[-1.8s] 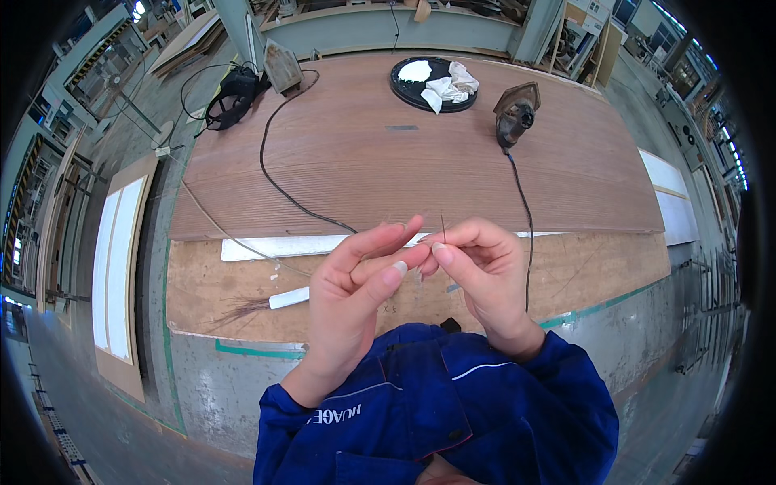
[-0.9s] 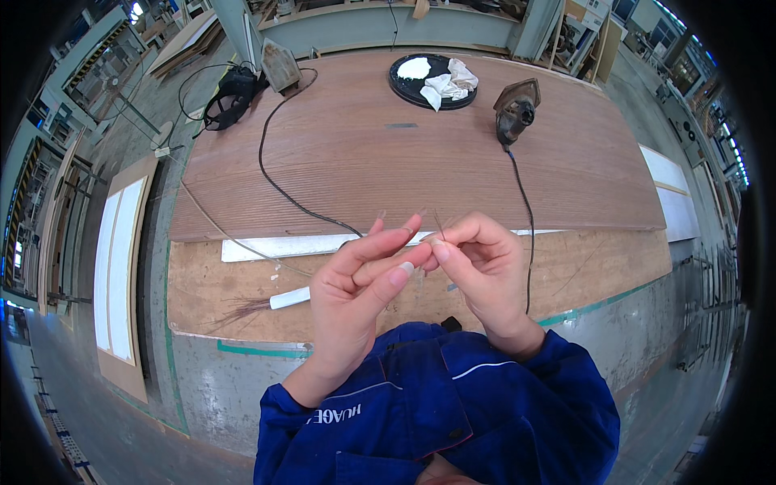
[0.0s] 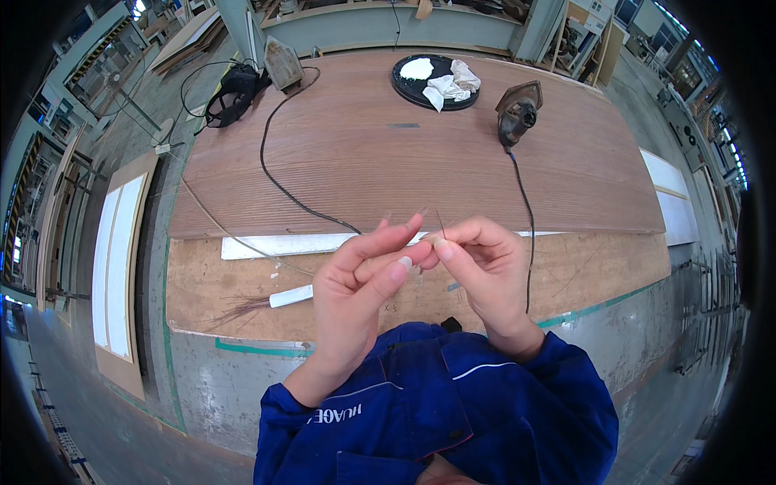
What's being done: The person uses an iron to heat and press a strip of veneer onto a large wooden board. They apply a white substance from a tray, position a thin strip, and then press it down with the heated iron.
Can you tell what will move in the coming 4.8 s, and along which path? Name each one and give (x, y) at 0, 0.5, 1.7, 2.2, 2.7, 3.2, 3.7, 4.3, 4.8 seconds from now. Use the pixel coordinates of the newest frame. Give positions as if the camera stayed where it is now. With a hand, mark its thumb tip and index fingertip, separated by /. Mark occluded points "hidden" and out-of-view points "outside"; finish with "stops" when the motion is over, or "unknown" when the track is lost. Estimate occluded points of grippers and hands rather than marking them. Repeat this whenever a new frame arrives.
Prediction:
thin brown veneer strip: (444, 238) (441, 239) (419, 239) (422, 242) (420, 239) (433, 248) (428, 243) (414, 244) (439, 239)
left hand: (402, 269)/(403, 226) (409, 264)/(403, 241) (397, 252)/(404, 238) (403, 255)/(401, 241) (400, 250)/(404, 242) (372, 246)/(360, 252) (394, 251)/(405, 227) (390, 251)/(406, 228) (374, 249)/(379, 235)
right hand: (439, 250)/(430, 239) (440, 247)/(420, 240) (428, 250)/(411, 240) (429, 250)/(410, 243) (427, 249)/(411, 241) (435, 244)/(413, 239) (430, 246)/(411, 239) (423, 255)/(410, 241) (439, 239)/(420, 229)

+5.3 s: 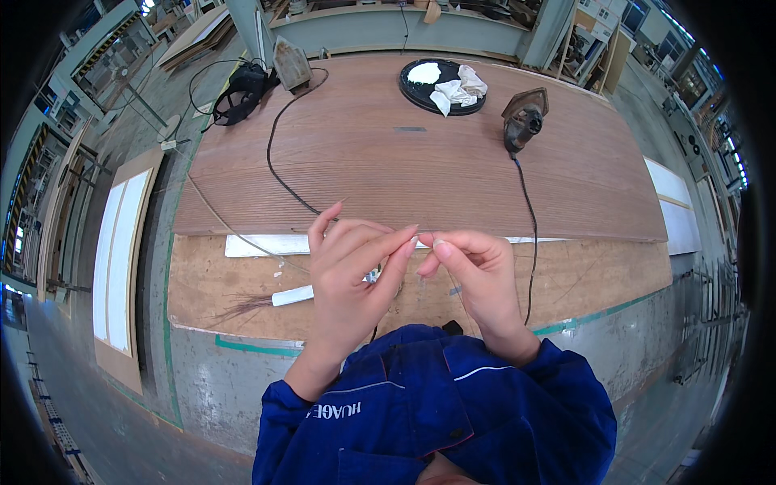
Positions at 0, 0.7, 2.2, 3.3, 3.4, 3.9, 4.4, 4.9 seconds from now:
thin brown veneer strip: (433, 244) (457, 236) (422, 240) (418, 248) (418, 248) (419, 254) (425, 249) (424, 250)
left hand: (406, 248)/(413, 232) (401, 236)/(406, 234) (413, 246)/(411, 237) (404, 248)/(411, 239) (403, 250)/(413, 239) (407, 260)/(411, 259) (420, 253)/(436, 237) (415, 253)/(424, 238)
right hand: (438, 249)/(420, 237) (463, 221)/(437, 215) (470, 221)/(447, 212) (491, 217)/(468, 208) (497, 215)/(474, 205) (509, 206)/(488, 196) (453, 205)/(434, 205) (459, 218)/(460, 202)

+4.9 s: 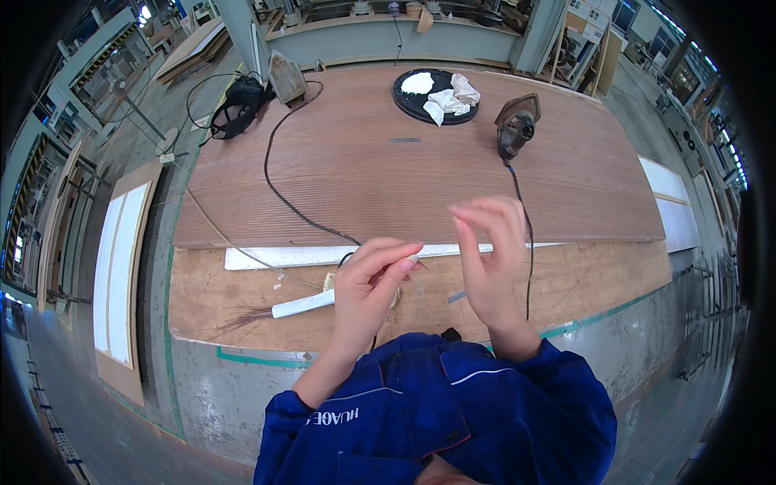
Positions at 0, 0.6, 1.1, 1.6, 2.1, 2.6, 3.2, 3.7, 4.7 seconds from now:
thin brown veneer strip: (418, 259) (413, 244) (416, 240) (418, 243) (409, 243) (405, 251) (405, 254) (409, 254) (373, 240)
left hand: (410, 263)/(418, 248) (405, 257)/(411, 238) (401, 259)/(410, 241) (406, 258)/(414, 241) (405, 258)/(412, 242) (406, 260)/(410, 246) (406, 259)/(410, 247) (409, 262)/(416, 250) (370, 246)/(374, 238)
right hand: (450, 228)/(451, 212) (425, 254)/(428, 242) (426, 257)/(429, 250) (430, 254)/(435, 253) (437, 252)/(435, 234) (441, 262)/(431, 240) (441, 255)/(441, 249) (449, 247)/(446, 237) (449, 242)/(448, 238)

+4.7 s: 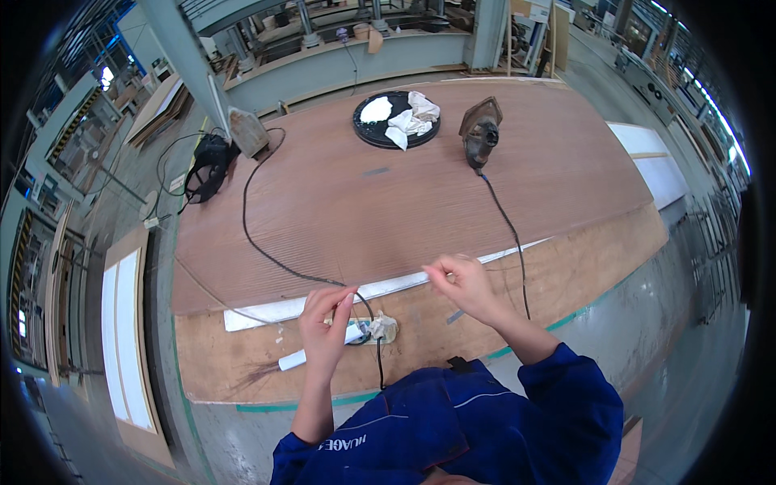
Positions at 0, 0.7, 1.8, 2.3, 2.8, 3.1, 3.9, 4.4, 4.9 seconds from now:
thin brown veneer strip: (352, 291) (334, 290) (304, 277) (301, 279) (302, 263) (344, 226) (419, 254) (429, 249) (412, 251)
left hand: (349, 296)/(352, 288) (332, 293)/(332, 288) (300, 280)/(301, 278) (297, 281)/(297, 279) (301, 269)/(300, 266) (341, 233)/(340, 229) (420, 258)/(403, 271) (411, 279)/(408, 272) (399, 280)/(395, 278)
right hand: (427, 275)/(427, 270) (405, 198)/(404, 199) (382, 133)/(373, 121) unknown

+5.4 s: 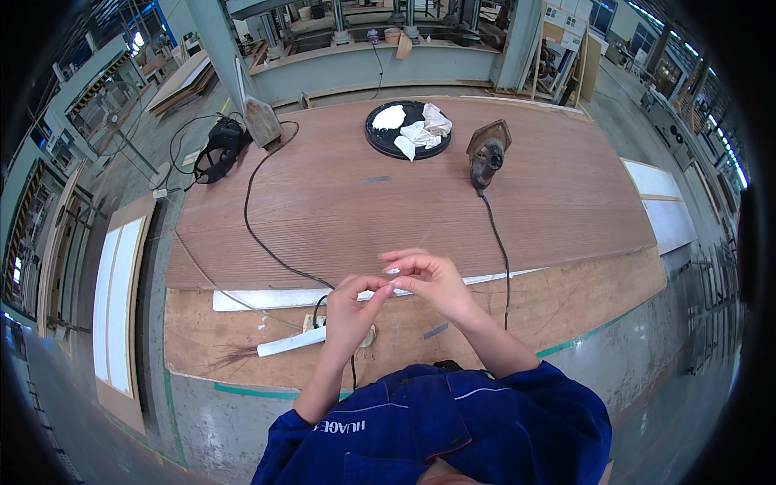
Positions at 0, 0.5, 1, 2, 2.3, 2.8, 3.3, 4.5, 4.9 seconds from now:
thin brown veneer strip: (395, 279) (408, 267) (402, 262) (406, 256) (410, 276) (414, 271) (394, 273) (393, 269) (390, 266)
left hand: (389, 289)/(387, 286) (389, 294)/(388, 293) (387, 291)/(387, 289) (395, 291)/(396, 289) (399, 288)/(402, 285) (413, 274)/(409, 263) (375, 243)/(372, 249) (379, 249)/(376, 257) (352, 246)/(351, 255)
right hand: (395, 282)/(388, 271) (419, 254)/(415, 255) (428, 254)/(420, 242) (427, 262)/(420, 247) (413, 274)/(408, 271) (406, 285)/(409, 283) (415, 314)/(416, 315) (401, 285)/(399, 286) (425, 282)/(423, 284)

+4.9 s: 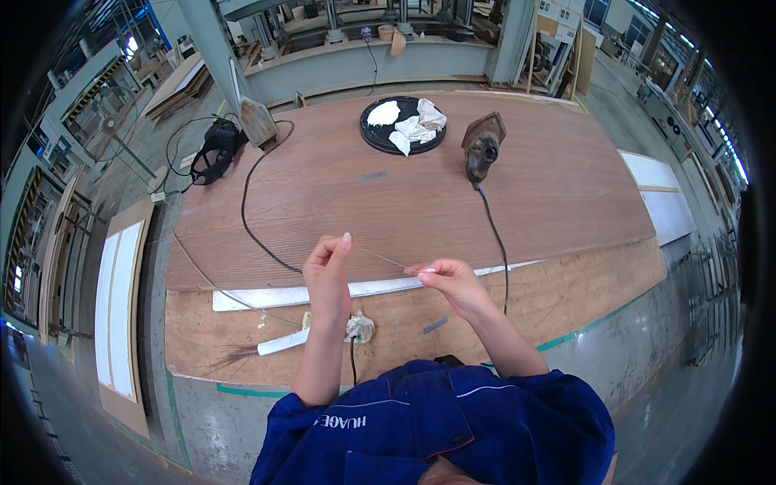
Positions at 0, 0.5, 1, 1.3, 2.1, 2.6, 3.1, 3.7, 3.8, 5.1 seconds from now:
thin brown veneer strip: (386, 259) (380, 261) (381, 259) (392, 266) (382, 266) (385, 259) (378, 261) (371, 272) stops
left hand: (346, 241)/(346, 250) (323, 240)/(326, 242) (341, 242)/(341, 252) (369, 250)/(368, 259) (354, 245)/(353, 255) (351, 242)/(350, 253) (369, 253)/(369, 257) (347, 244)/(344, 256) (347, 244)/(344, 256) (355, 245)/(353, 255)
right hand: (421, 275)/(419, 277) (427, 282)/(426, 282) (449, 274)/(454, 267) (401, 268)/(404, 253) (407, 293)/(403, 291) (438, 281)/(437, 274) (375, 267)/(376, 260) (393, 300)/(396, 300) (396, 303)/(399, 303) (386, 291)/(389, 285)

